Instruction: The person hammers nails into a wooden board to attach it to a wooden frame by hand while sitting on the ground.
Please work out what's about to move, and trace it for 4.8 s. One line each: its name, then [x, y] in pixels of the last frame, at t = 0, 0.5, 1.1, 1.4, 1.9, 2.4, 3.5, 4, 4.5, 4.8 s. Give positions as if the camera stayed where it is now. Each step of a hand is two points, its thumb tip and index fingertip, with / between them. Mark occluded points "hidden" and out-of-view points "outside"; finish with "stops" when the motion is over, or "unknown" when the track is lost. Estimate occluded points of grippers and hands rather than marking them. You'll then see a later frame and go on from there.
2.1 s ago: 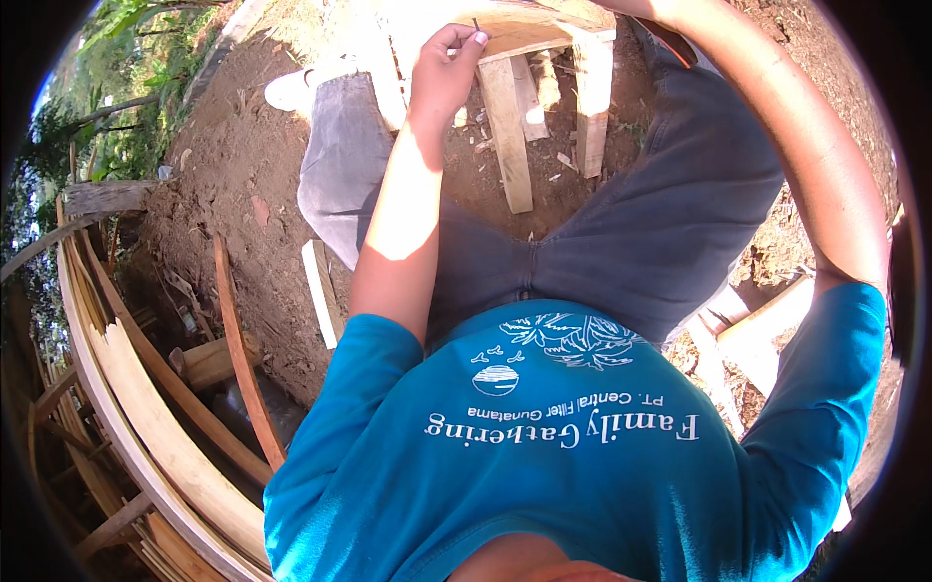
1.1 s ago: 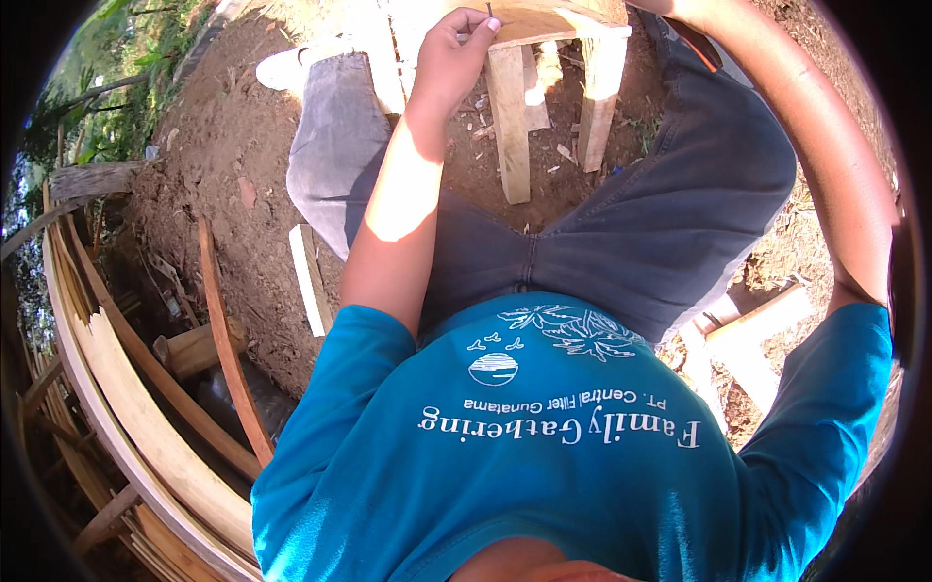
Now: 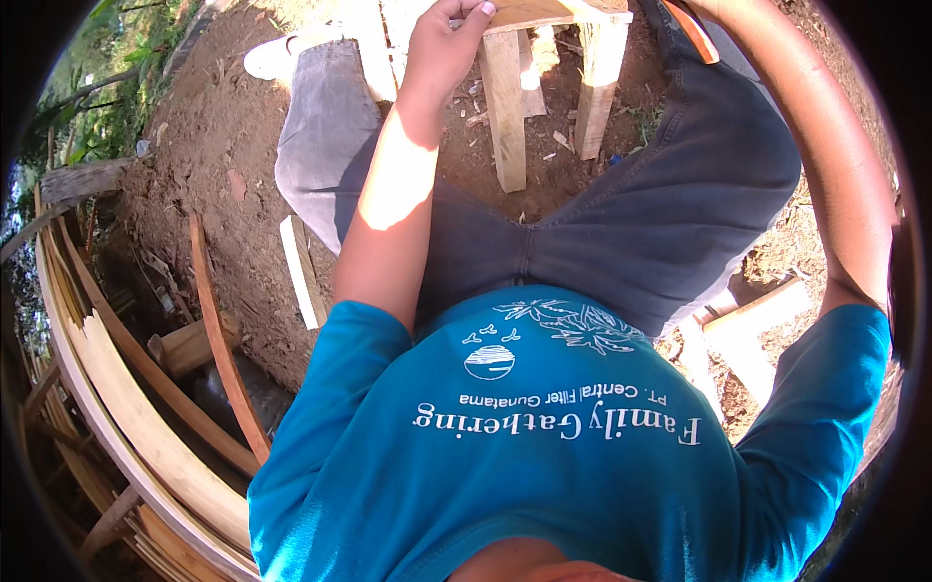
hammer with orange handle: [692, 32] [702, 94] [674, 89] [661, 87] [639, 85] [625, 72] [624, 75] [625, 77] [630, 81] [647, 79]
wooden frame with board: [546, 12] [572, 81] [607, 106] [610, 94] [543, 44] [560, 73] stops
short pale wooden beam: [505, 112] [518, 125] [522, 121] [525, 108] [476, 108] [510, 124] [519, 119] [528, 132] [525, 131] [545, 122]
left hand: [488, 11]/[493, 17] [467, 2]/[485, 5] [428, 15]/[429, 7] [433, 18]/[422, 10] [482, 70]/[447, 65] [513, 96]/[482, 63] [538, 93]/[486, 49] [551, 92]/[499, 63] [542, 83]/[488, 53] [545, 78]/[490, 46]
right hand: outside outside outside outside outside outside outside/[571, 5] outside/[573, 6] outside outside

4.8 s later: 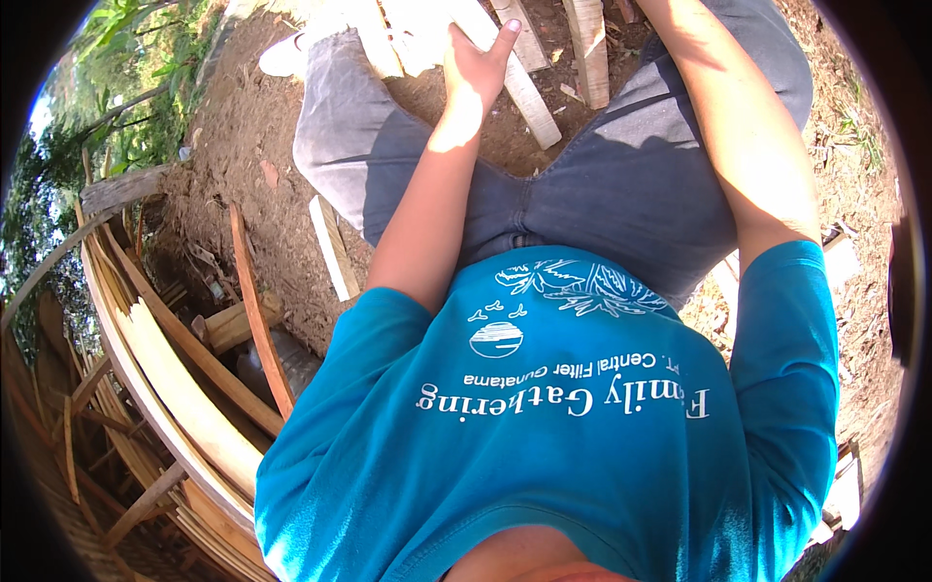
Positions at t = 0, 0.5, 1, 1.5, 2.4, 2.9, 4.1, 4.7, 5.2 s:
short pale wooden beam: [510, 70] [493, 74] [490, 82] [487, 89] stops

